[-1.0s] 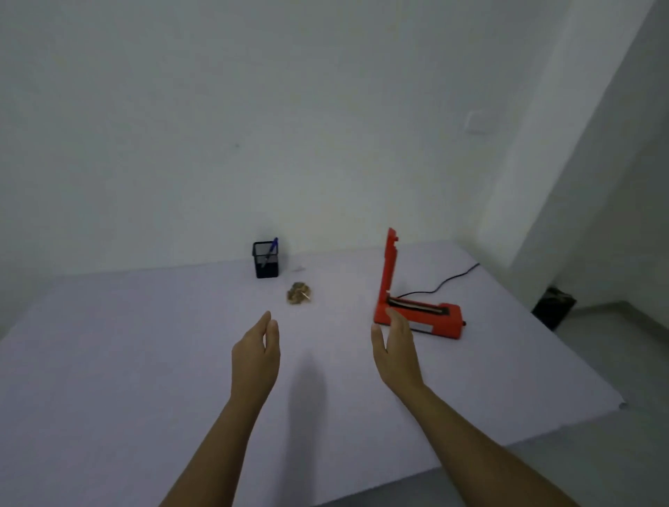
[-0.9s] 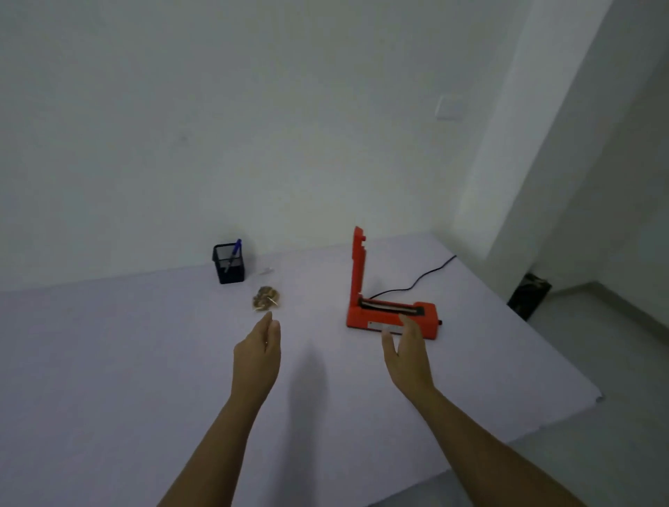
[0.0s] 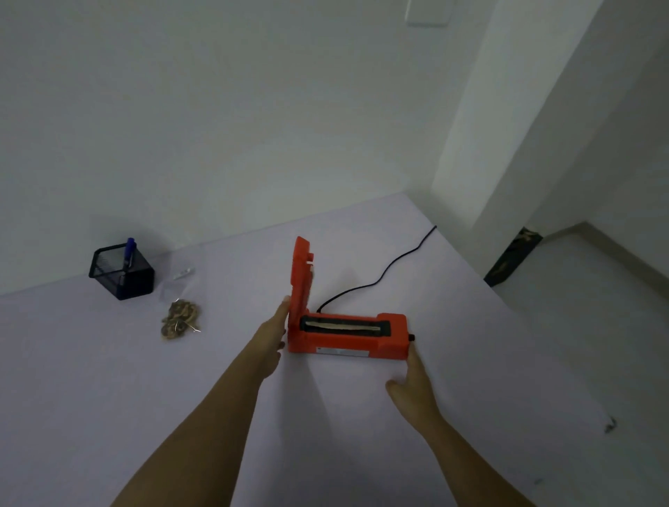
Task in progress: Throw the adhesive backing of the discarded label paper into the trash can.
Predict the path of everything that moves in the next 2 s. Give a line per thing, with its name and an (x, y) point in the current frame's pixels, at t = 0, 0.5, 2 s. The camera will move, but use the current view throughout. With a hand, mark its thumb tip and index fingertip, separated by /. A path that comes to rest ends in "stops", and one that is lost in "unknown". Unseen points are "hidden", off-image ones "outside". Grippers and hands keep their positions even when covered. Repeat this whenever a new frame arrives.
red heat sealer: (346, 332) (344, 311) (304, 218)
left hand: (290, 295)/(295, 313) (310, 293)/(290, 310) (264, 235)/(248, 245)
right hand: (393, 386)/(406, 337) (365, 335)/(392, 301) (314, 263)/(338, 242)

